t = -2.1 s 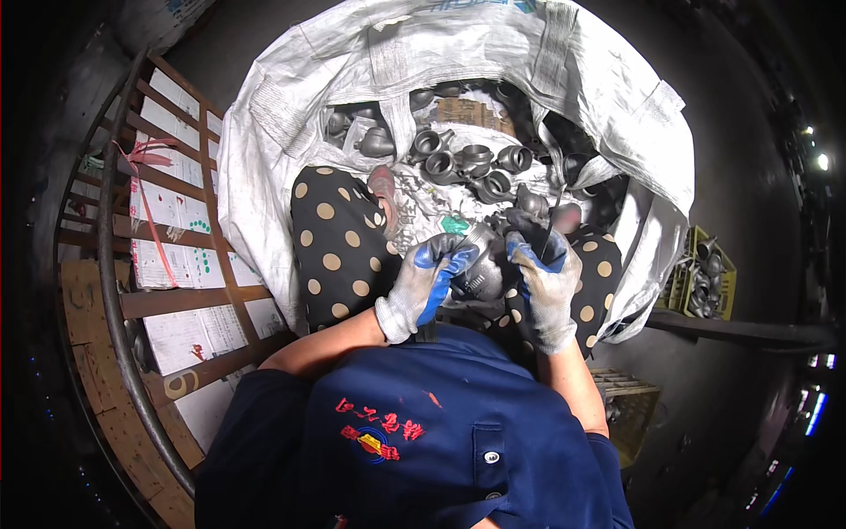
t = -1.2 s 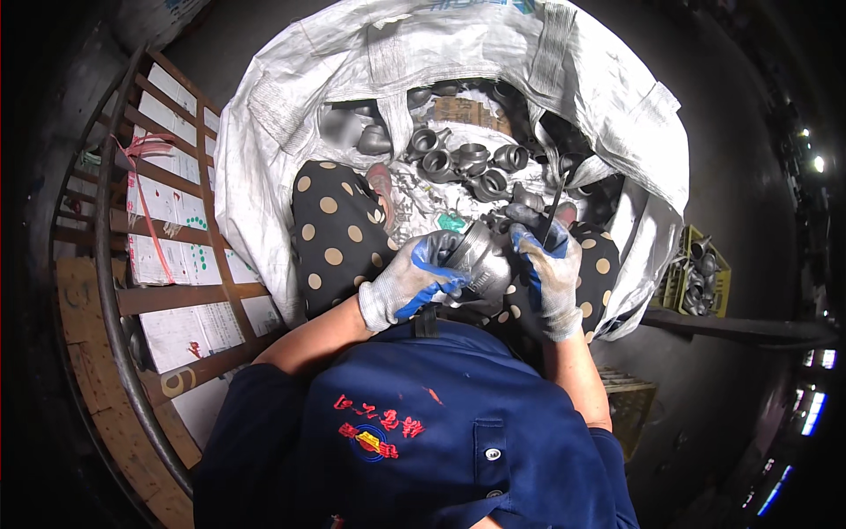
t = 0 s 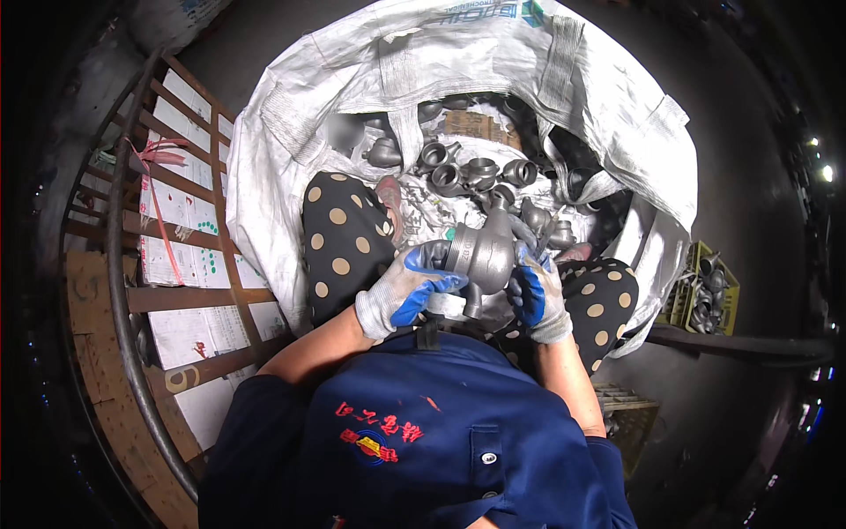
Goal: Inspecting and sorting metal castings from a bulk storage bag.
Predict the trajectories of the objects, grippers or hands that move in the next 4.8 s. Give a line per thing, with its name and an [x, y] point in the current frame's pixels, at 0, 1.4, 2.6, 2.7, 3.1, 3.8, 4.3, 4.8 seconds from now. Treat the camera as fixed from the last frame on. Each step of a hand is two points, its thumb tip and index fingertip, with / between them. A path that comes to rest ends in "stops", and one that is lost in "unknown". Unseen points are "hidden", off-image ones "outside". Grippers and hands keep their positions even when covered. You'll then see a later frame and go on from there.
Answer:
grey metal casting: [515, 234] [515, 234] [509, 238] [498, 249] [456, 263] [464, 251] [460, 294] [456, 258]
thin metal scraper tool: [543, 241] [613, 189] [554, 186] [558, 202] [469, 262] [527, 248] [527, 237] [543, 226]
left hand: [455, 278]/[463, 260] [511, 206]/[514, 198] [474, 240]/[490, 235] [464, 246]/[482, 239] [443, 260]/[456, 247] [415, 245]/[440, 241] [455, 270]/[474, 250] [432, 216]/[487, 222]
right hand: [521, 248]/[510, 229] [604, 200]/[595, 189] [544, 211]/[536, 197] [529, 221]/[525, 202] [478, 272]/[479, 238] [502, 271]/[496, 266] [496, 290]/[494, 230] [503, 267]/[512, 217]

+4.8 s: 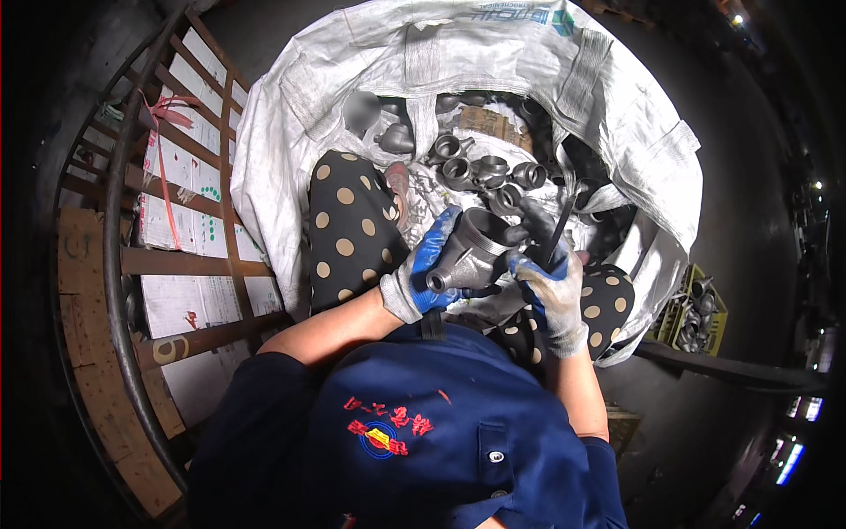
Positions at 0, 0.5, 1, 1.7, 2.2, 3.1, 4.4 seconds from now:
grey metal casting: [471, 250] [463, 236] [460, 237] [464, 240] [466, 245] [480, 258] [469, 245]
thin metal scraper tool: [559, 227] [497, 273] [487, 266] [489, 266] [516, 274] [536, 261] [567, 255]
left hand: [449, 205]/[503, 217] [469, 270]/[456, 207] [469, 271]/[447, 201] [462, 257]/[446, 200] [458, 248]/[462, 211] [476, 268]/[485, 217] [441, 209]/[486, 220]
right hand: [517, 263]/[530, 216] [515, 302]/[510, 262] [521, 310]/[506, 271] [523, 310]/[507, 271] [517, 300]/[520, 262] [501, 283]/[507, 256] [525, 269]/[531, 241]

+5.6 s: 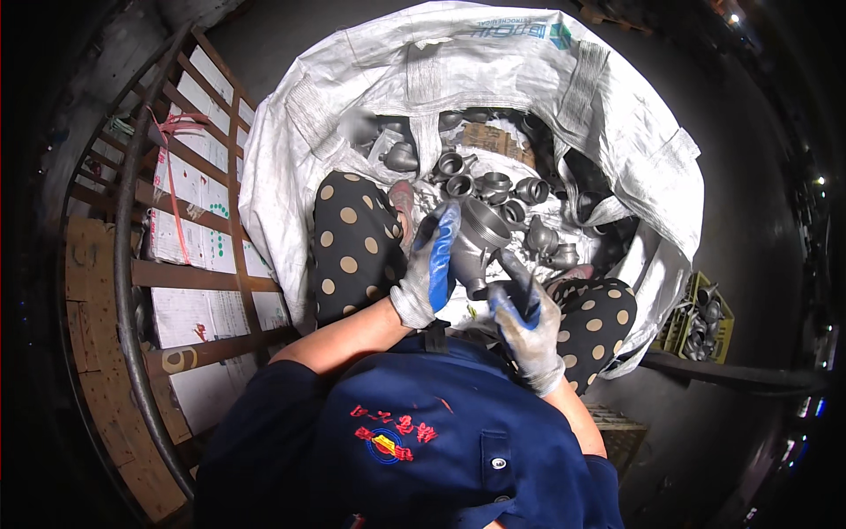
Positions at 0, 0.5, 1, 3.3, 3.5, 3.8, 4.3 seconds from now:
grey metal casting: [476, 239] [486, 244] [493, 251] [77, 212] hidden hidden hidden
grey metal casting: [563, 257] [563, 257] [563, 257] [563, 257] [563, 257] [563, 257] [548, 266]
thin metal scraper tool: [533, 282] [555, 277] [570, 271] [586, 215] [615, 208] [642, 219] [653, 242]
left hand: [464, 236]/[469, 209] [441, 207]/[454, 199] [453, 221]/[466, 220] [47, 224]/[42, 226] [80, 178]/[78, 173] [490, 177]/[497, 160] [574, 280]/[573, 277]
right hand: [491, 299]/[508, 261] [523, 291]/[523, 268] [542, 273]/[535, 256] [568, 247]/[564, 216] [604, 221]/[590, 210] [632, 226]/[620, 216] [646, 252]/[634, 246]

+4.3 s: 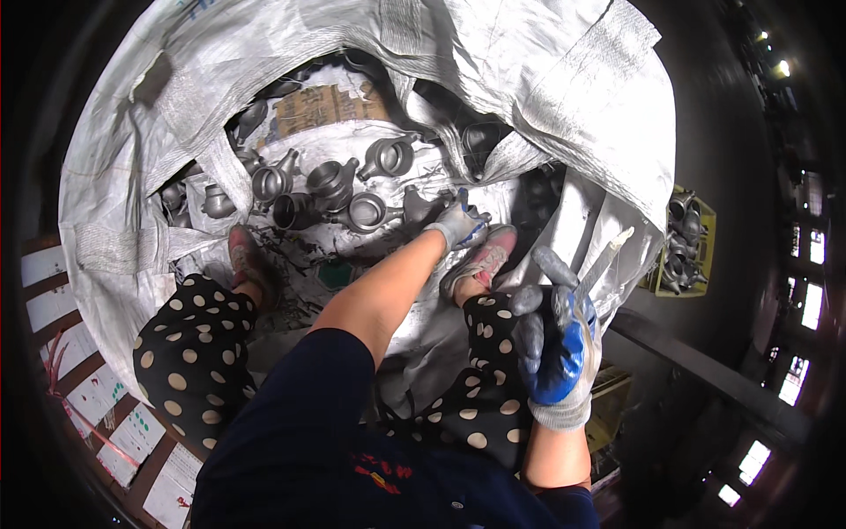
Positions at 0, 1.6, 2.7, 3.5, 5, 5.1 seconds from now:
grey metal casting: [464, 225] [285, 303] [235, 188] [251, 173] [269, 203] [274, 198]
thin metal scraper tool: [601, 264] [349, 186] [338, 186] [377, 140] [373, 132] [385, 129]
left hand: [502, 236]/[502, 229] [232, 272]/[292, 243] [186, 182]/[200, 146] [180, 197]/[190, 162] [194, 192]/[215, 171] [194, 201]/[212, 179]
right hand: [588, 298]/[565, 269] [290, 254]/[279, 206] [289, 242]/[289, 186] [341, 176]/[321, 159] [352, 190]/[336, 176] [353, 194]/[339, 170]

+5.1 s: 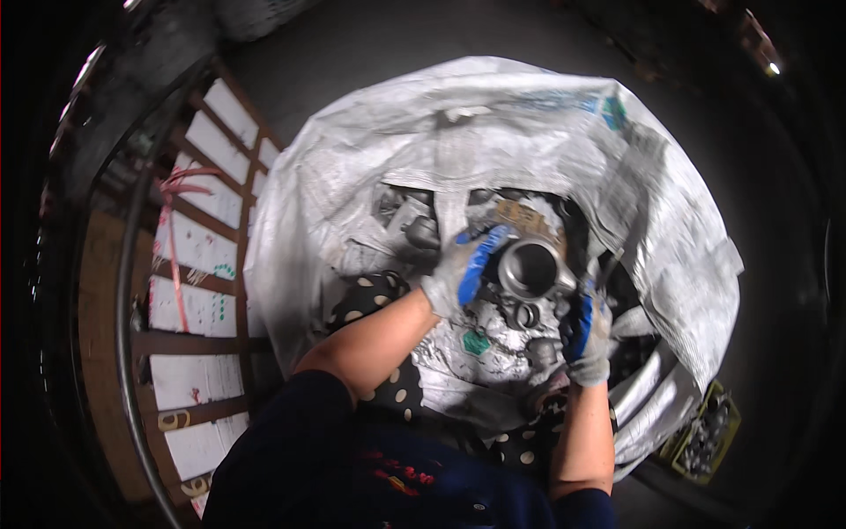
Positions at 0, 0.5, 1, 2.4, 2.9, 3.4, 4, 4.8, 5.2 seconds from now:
grey metal casting: [533, 268] [311, 206] [97, 251] hidden hidden hidden hidden hidden hidden
grey metal casting: [542, 352] [542, 352] hidden [538, 352] [560, 311] [556, 290] [527, 254] stops
thin metal scraper tool: [607, 271] hidden hidden [657, 319] [583, 288] [604, 272] [593, 275] [563, 272] [584, 274]
left hand: [498, 234]/[512, 232] [268, 188]/[266, 174] [98, 234]/[96, 228] [539, 354]/[541, 346] [540, 280]/[545, 261] [516, 248]/[532, 258] [502, 215]/[536, 221] [494, 217]/[523, 218] [501, 221]/[507, 199]
right hand: [573, 293]/[571, 277] [562, 283]/[553, 265] [569, 311]/[568, 280] [641, 329]/[624, 317] [579, 308]/[571, 322] [584, 299]/[575, 298] [571, 296]/[560, 287] [555, 301]/[549, 285] [555, 299]/[553, 282]

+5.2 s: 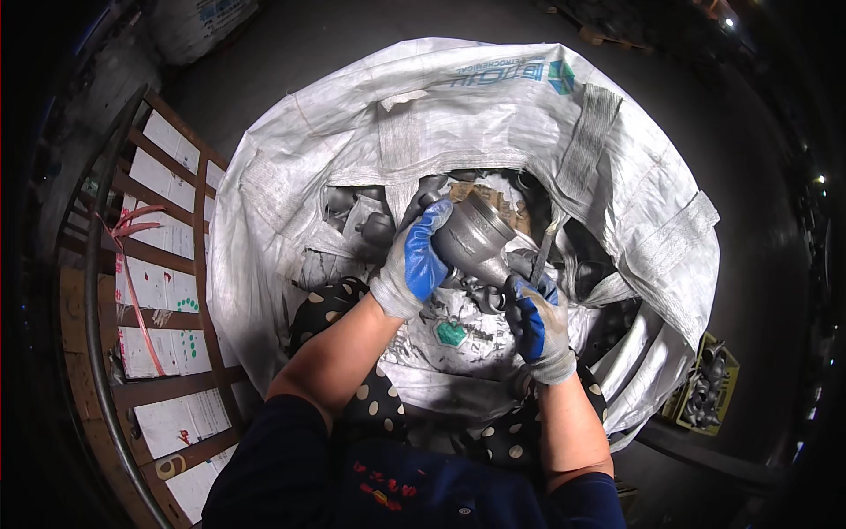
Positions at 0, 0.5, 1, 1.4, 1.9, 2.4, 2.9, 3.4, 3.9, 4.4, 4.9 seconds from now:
grey metal casting: [473, 239] [481, 242] [495, 274] [490, 277] [475, 242] [471, 244] [470, 245] [474, 246] [468, 245] [465, 245] [459, 241]
thin metal scraper tool: [545, 250] [561, 249] [547, 267] [528, 270] [504, 283] [483, 276] [480, 285] [487, 287] [487, 282] [496, 279] [477, 284]
left hand: [445, 208]/[449, 183] [440, 216]/[455, 206] [459, 249]/[470, 229] [470, 288]/[486, 272] [454, 274]/[465, 255] [458, 284]/[469, 252] [451, 279]/[462, 257] [449, 278]/[462, 252] [453, 275]/[462, 252] [449, 270]/[459, 250] [437, 275]/[450, 253]
right hand: [517, 281]/[513, 263] [529, 269]/[529, 251] [525, 287]/[530, 263] [516, 299]/[525, 264] [515, 327]/[518, 292] [495, 330]/[497, 290] [503, 330]/[498, 299] [516, 306]/[499, 299] [513, 318]/[507, 296] [509, 317]/[507, 282] [505, 326]/[500, 306]

